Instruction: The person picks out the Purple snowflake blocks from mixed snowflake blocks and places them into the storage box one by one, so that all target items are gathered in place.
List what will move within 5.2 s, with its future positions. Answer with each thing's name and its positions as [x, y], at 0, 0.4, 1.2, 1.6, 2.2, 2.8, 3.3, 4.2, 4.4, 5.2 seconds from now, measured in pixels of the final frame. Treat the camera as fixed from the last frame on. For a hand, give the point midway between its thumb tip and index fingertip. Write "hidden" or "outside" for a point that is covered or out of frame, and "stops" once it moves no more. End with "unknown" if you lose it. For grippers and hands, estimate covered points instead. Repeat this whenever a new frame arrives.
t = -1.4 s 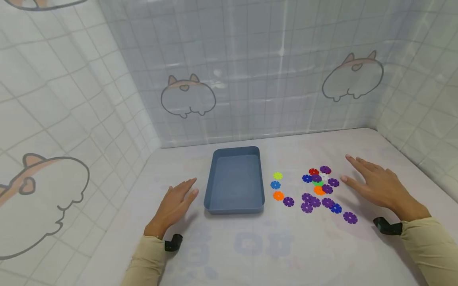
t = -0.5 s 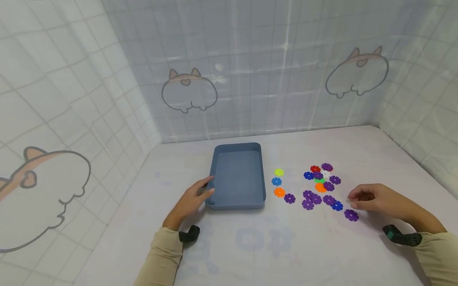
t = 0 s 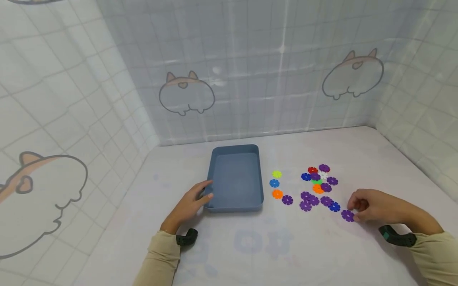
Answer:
purple snowflake block: [348, 215] [345, 214] [346, 203] [340, 189] [316, 177] [292, 171] [276, 167] [255, 168] [252, 168] [242, 170]
right hand: [348, 216] [343, 215] [342, 203] [334, 187] [310, 177] [288, 172] [271, 167] [250, 167] [247, 168] [236, 172]

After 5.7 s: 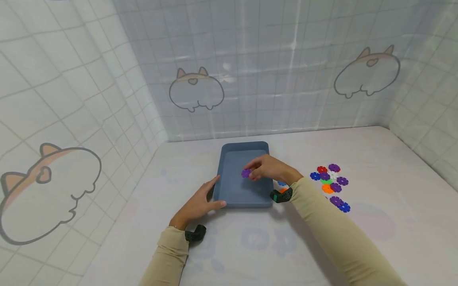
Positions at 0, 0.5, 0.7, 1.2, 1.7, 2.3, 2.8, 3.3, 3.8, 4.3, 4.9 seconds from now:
purple snowflake block: [246, 173] [241, 180] [239, 183] [235, 188] stops
right hand: [240, 174] [235, 181] [234, 184] [230, 190] [229, 190] [229, 187] [233, 177] [257, 172] [289, 176] [318, 181] [328, 195]

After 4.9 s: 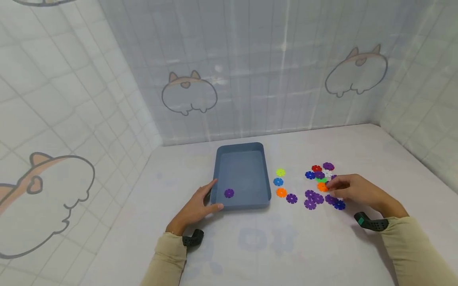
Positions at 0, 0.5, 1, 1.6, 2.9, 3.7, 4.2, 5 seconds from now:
purple snowflake block: [331, 199] [330, 199] [330, 196] [330, 186] [325, 179] [310, 174] [287, 169] [255, 168]
right hand: [323, 193] [324, 200] [324, 199] [325, 186] [319, 179] [305, 174] [283, 168] [249, 169]

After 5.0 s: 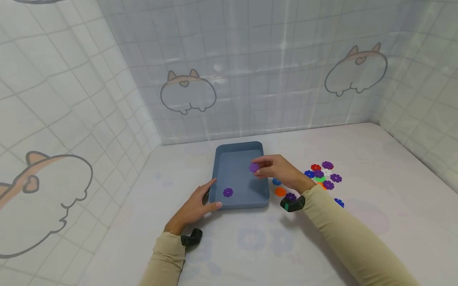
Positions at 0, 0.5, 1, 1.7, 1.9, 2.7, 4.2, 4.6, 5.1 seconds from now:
purple snowflake block: [254, 168] [243, 170] [239, 173] [234, 181] [234, 182] [231, 182] stops
right hand: [248, 168] [236, 171] [233, 174] [228, 182] [227, 183] [226, 181] [225, 178] [240, 170] [276, 173]

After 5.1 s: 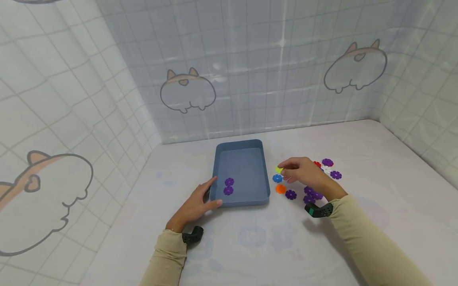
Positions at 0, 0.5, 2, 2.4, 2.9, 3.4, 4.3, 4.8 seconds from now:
purple snowflake block: [318, 195] [318, 195] [315, 190] [315, 185] [312, 180] [300, 175] [271, 165] [259, 162]
right hand: [275, 171] [294, 177] [311, 191] [311, 186] [307, 179] [295, 176] [266, 165] [253, 162]

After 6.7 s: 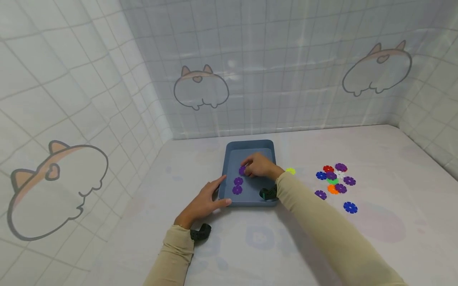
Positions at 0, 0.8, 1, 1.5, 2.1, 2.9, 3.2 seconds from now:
right hand: [237, 170] [236, 171] [236, 171] [236, 171] [237, 168] [279, 163] [294, 168]

